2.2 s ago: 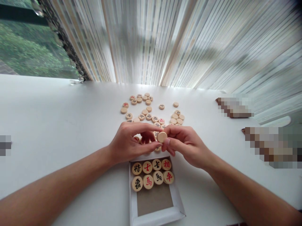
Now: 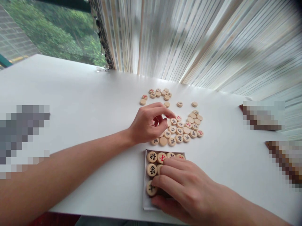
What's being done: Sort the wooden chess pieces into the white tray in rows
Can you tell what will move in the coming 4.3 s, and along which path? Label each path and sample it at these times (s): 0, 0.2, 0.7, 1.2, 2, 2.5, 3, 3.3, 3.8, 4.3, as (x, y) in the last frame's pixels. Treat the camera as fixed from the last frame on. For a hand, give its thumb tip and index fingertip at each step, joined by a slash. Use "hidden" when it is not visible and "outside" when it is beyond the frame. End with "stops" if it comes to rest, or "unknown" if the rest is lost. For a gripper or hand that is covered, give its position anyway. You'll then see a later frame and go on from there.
left hand: (164, 119)/(175, 121) (164, 119)/(175, 121) (165, 120)/(175, 122) (165, 120)/(174, 123) (164, 118)/(173, 121) (154, 101)/(160, 99) (158, 106)/(166, 107) (159, 107)/(166, 108) (159, 107)/(167, 109) (168, 116)/(173, 118)
right hand: (154, 194)/(158, 193) (154, 191)/(154, 193) (159, 188)/(157, 194) (157, 187)/(160, 194) (162, 182)/(162, 187) (187, 120)/(185, 122) (173, 122)/(172, 120) (173, 122)/(175, 120) (173, 123)/(175, 120) (175, 131)/(176, 123)

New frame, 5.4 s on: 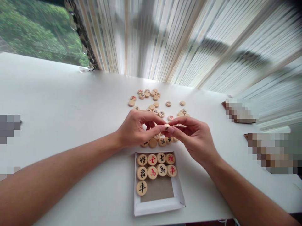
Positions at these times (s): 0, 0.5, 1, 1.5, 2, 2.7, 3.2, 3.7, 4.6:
left hand: (166, 128)/(168, 128) (168, 129)/(168, 127) (166, 126)/(169, 123) (167, 129)/(169, 119) (168, 133)/(172, 121) (168, 135)/(171, 124) (169, 137)/(173, 125) (169, 138)/(171, 129) (169, 138)/(170, 127)
right hand: (166, 130)/(170, 125) (164, 131)/(168, 126) (169, 128)/(170, 122) (170, 125)/(169, 117) (165, 133)/(166, 123) (168, 126)/(163, 127) (163, 139)/(166, 130) (164, 135)/(167, 136) (168, 136)/(166, 128)

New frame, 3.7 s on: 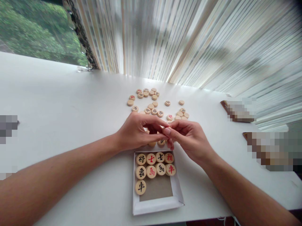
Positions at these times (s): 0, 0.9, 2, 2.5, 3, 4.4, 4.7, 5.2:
left hand: (168, 138)/(170, 129) (167, 137)/(169, 126) (167, 135)/(170, 124) (166, 129)/(168, 119) (166, 131)/(167, 120) (167, 134)/(170, 123) (166, 136)/(170, 126) (168, 136)/(170, 128)
right hand: (163, 134)/(165, 135) (167, 135)/(165, 127) (167, 132)/(165, 126) (165, 134)/(168, 121) (165, 132)/(167, 122) (161, 137)/(164, 133) (158, 139)/(164, 135) (164, 128)/(165, 137)

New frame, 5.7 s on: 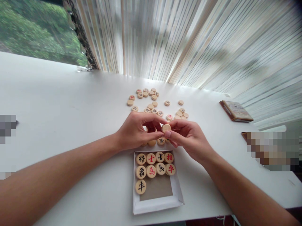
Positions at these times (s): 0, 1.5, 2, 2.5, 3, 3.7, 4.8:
wooden chess piece with black 車: (166, 129) (165, 127) (163, 127) (164, 130) (165, 133) (150, 183) (141, 189)
left hand: (166, 136)/(169, 126) (163, 130)/(165, 128) (157, 128)/(163, 126) (162, 130)/(164, 130) (161, 131)/(163, 134) (149, 121)/(161, 120) (150, 122)/(161, 122)
right hand: (160, 138)/(165, 134) (163, 132)/(161, 129) (168, 129)/(163, 124) (160, 136)/(160, 128) (162, 135)/(162, 131) (152, 186)/(147, 180) (144, 195)/(142, 192)

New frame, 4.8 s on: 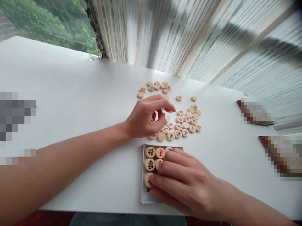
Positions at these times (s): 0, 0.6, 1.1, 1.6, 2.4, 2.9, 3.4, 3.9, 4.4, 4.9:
left hand: (161, 115)/(174, 116) (161, 115)/(174, 115) (161, 115)/(173, 115) (161, 115)/(173, 115) (151, 97)/(158, 95) (153, 103)/(160, 102) (155, 103)/(161, 104) (157, 105)/(161, 107) (157, 106)/(162, 108) (155, 99)/(160, 101)
right hand: (153, 186)/(151, 183) (152, 183)/(151, 183) (152, 184)/(151, 183) (155, 183)/(157, 182) (193, 109)/(190, 114) (191, 110)/(188, 116) (190, 111)/(186, 117) (187, 112)/(184, 118) (185, 113)/(183, 121) (193, 109)/(187, 114)

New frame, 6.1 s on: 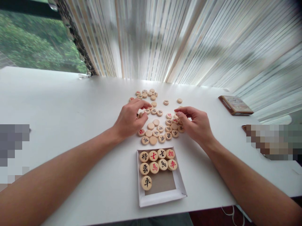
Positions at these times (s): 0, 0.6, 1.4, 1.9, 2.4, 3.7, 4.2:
wooden chess piece with red 炮: (169, 116) (168, 116) (176, 113) (167, 120) stops
left hand: (144, 113)/(151, 108) (142, 113)/(151, 105) (146, 114)/(153, 109) (159, 112)/(159, 112) (167, 126)/(169, 122) (167, 126)/(167, 117) (167, 127)/(167, 120)
right hand: (178, 112)/(174, 112) (169, 115)/(170, 112) (175, 114)/(178, 110) (166, 126)/(168, 118) (165, 129)/(167, 121) (168, 123)/(167, 117) (165, 131)/(166, 119)

